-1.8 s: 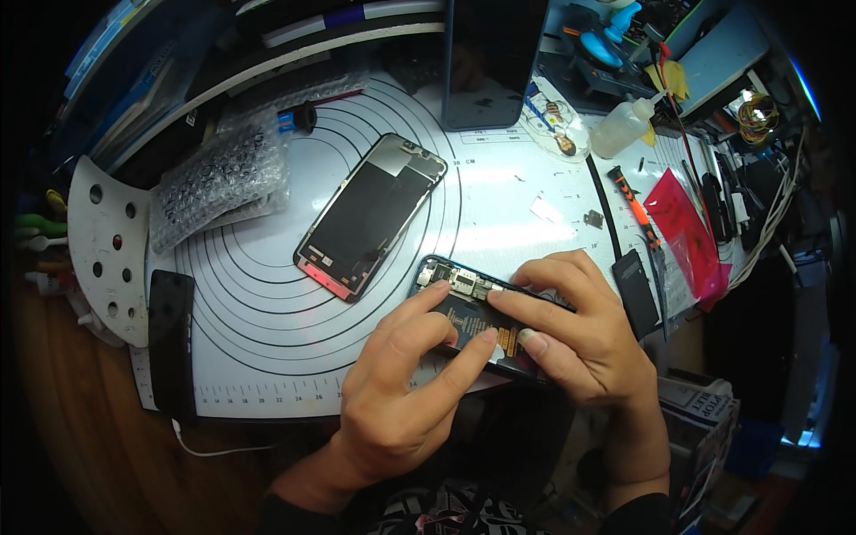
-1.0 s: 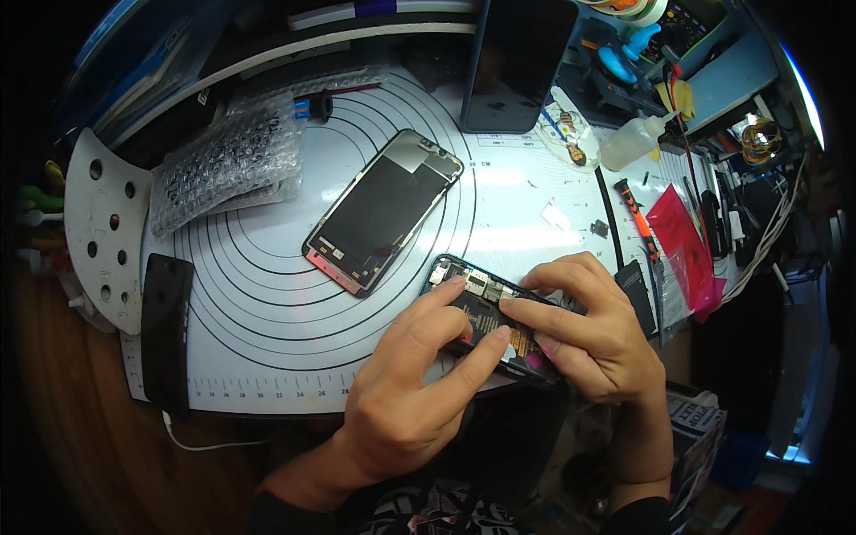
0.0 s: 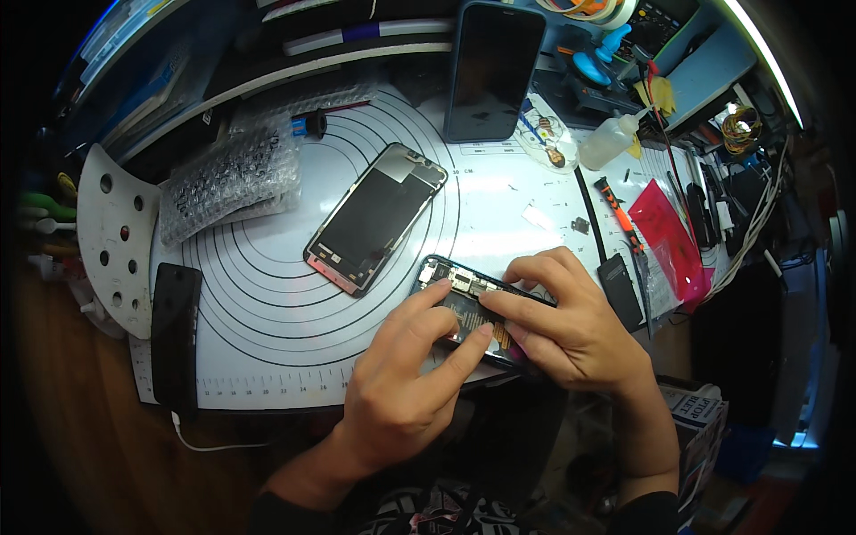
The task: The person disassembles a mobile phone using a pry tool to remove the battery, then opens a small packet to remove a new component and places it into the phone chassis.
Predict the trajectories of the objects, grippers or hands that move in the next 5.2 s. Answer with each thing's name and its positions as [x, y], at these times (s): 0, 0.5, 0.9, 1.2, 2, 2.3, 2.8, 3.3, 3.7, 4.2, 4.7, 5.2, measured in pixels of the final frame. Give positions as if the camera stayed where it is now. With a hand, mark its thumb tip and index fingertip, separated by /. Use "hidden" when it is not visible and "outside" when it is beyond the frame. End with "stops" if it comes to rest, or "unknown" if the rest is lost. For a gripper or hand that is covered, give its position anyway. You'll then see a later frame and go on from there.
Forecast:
left hand: [451, 362]/[484, 331] [450, 339]/[480, 321] [445, 354]/[489, 294] [437, 345]/[501, 236] [426, 338]/[493, 262] [424, 335]/[490, 270] [418, 341]/[472, 317] [415, 331]/[473, 308] [408, 333]/[477, 302] [413, 329]/[479, 290] stops
right hand: [520, 329]/[495, 298] [527, 364]/[543, 335] [509, 361]/[529, 344] [511, 363]/[534, 338] [507, 369]/[529, 343] [507, 369]/[524, 341] [506, 369]/[518, 344] [513, 363]/[518, 342] [512, 363]/[522, 345] [514, 352]/[530, 341] [526, 366]/[537, 348] [526, 367]/[530, 349]

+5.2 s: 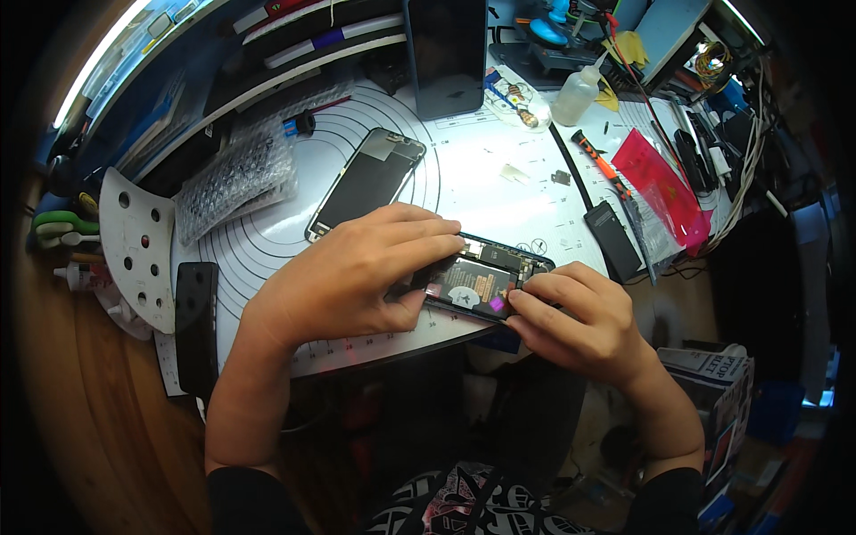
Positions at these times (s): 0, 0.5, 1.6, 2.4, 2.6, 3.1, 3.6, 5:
open phone chassis with battery: [479, 276] [479, 275] [477, 276] [509, 245] [517, 237] [492, 227] [479, 233] [480, 270]
left hand: [410, 291]/[461, 242] [412, 292]/[464, 246] [424, 318]/[473, 219] [449, 292]/[484, 180] [472, 295]/[473, 173] [460, 258]/[461, 242] [452, 248]/[446, 254] [447, 286]/[470, 262]
right hand: [524, 321]/[522, 300] [530, 333]/[512, 310] [515, 335]/[502, 306] [574, 300]/[547, 292] [530, 263]/[510, 235] [505, 252]/[490, 222] [499, 252]/[480, 225] [494, 281]/[488, 271]

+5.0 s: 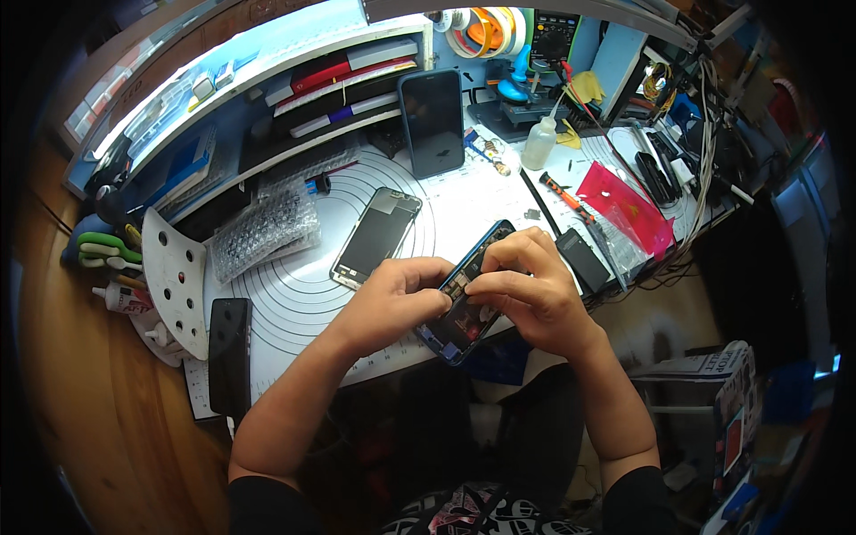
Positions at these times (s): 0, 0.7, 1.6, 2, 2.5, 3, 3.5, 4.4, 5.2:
open phone chassis with battery: [471, 293] [470, 293] [470, 298] [469, 305] [478, 298] [478, 266] [475, 294] [458, 298] [456, 312]
phone screen assembly: [377, 238] [377, 238] [377, 238] [377, 238] [377, 238] [377, 238] [377, 238] [382, 233] [451, 239]
left hand: [446, 308]/[463, 289] [457, 317]/[466, 298] [460, 323]/[468, 300] [458, 324]/[468, 305] [458, 320]/[469, 292] [456, 295]/[463, 272] [452, 314]/[459, 290] [388, 260]/[347, 199] [441, 289]/[450, 218]
right hand: [483, 301]/[476, 292] [486, 295]/[476, 285] [482, 302]/[481, 287] [482, 304]/[481, 290] [498, 287]/[502, 246] [500, 268]/[496, 243] [516, 277]/[505, 262] [485, 327]/[493, 238] [491, 234]/[481, 215]

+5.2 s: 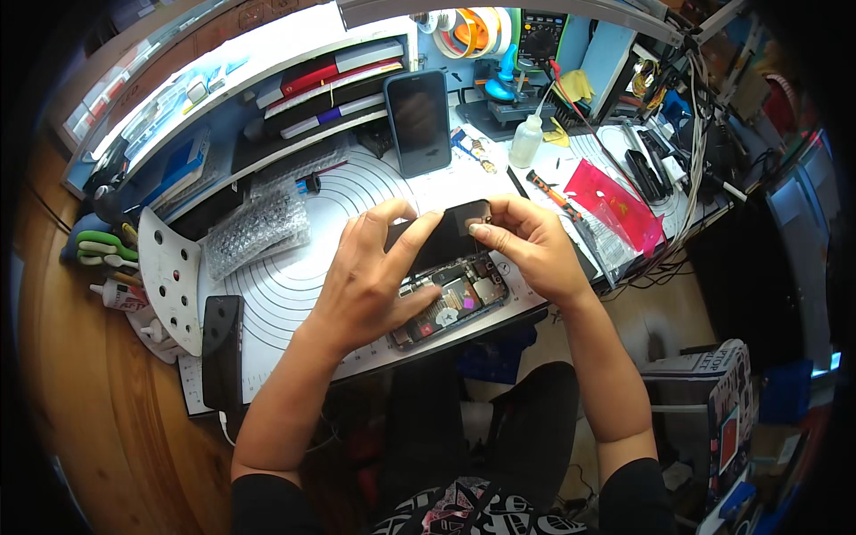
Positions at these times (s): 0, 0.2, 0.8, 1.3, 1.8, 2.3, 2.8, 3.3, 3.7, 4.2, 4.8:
phone screen assembly: [436, 237] [430, 239] [436, 255] [438, 259] [437, 258] [439, 252] [437, 249] [437, 254] [437, 257] [436, 260] [436, 264]
left hand: [427, 286]/[435, 216] [422, 264]/[404, 193] [416, 270]/[430, 251] [418, 274]/[435, 253] [420, 271]/[435, 250] [419, 268]/[432, 251] [421, 261]/[431, 244] [427, 266]/[439, 247] [427, 271]/[443, 249] [406, 284]/[434, 254] [406, 286]/[437, 257]
right hand: [476, 231]/[467, 213] [484, 225]/[476, 212] [519, 256]/[505, 236] [503, 282]/[479, 264] [500, 284]/[479, 266] [493, 287]/[474, 265] [466, 313]/[429, 290] [462, 311]/[434, 292] stops

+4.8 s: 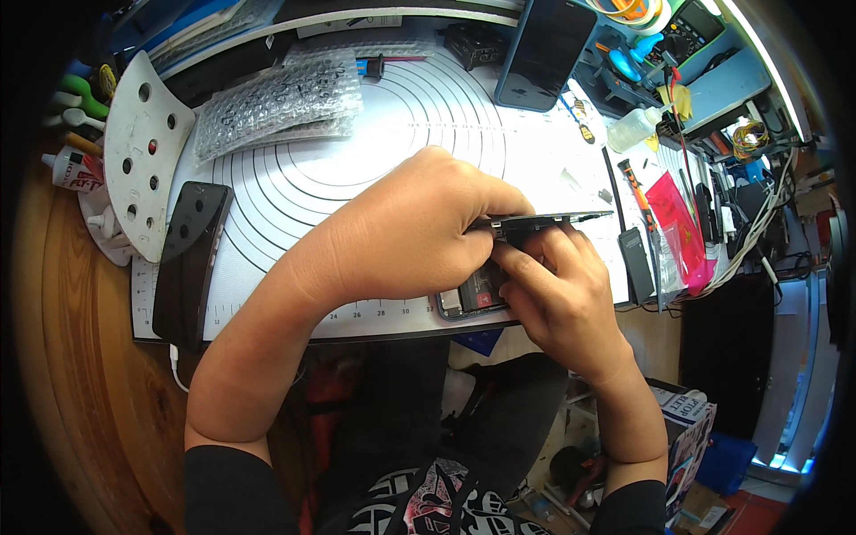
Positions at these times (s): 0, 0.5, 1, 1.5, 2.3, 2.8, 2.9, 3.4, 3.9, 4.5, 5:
left hand: [477, 235]/[527, 213] [474, 237]/[524, 213] [477, 228]/[526, 206] [482, 225]/[530, 206] [481, 223]/[526, 202] [482, 224]/[526, 204] [483, 224]/[526, 204] [482, 224]/[526, 204] [482, 229]/[524, 210] [475, 233]/[506, 216] [479, 233]/[511, 218]

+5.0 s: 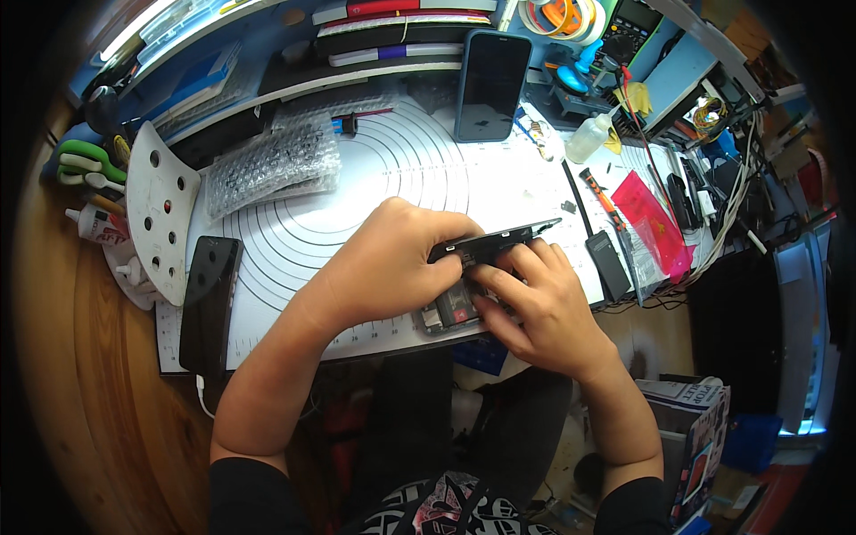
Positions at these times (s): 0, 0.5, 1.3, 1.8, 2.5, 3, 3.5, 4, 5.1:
right hand: [490, 303]/[481, 274] [484, 298]/[485, 274] [487, 294]/[481, 270] [490, 299]/[484, 273] [490, 296]/[484, 271] [488, 295]/[485, 270] [488, 297]/[485, 270] [488, 296]/[483, 272] [560, 249]/[578, 209]

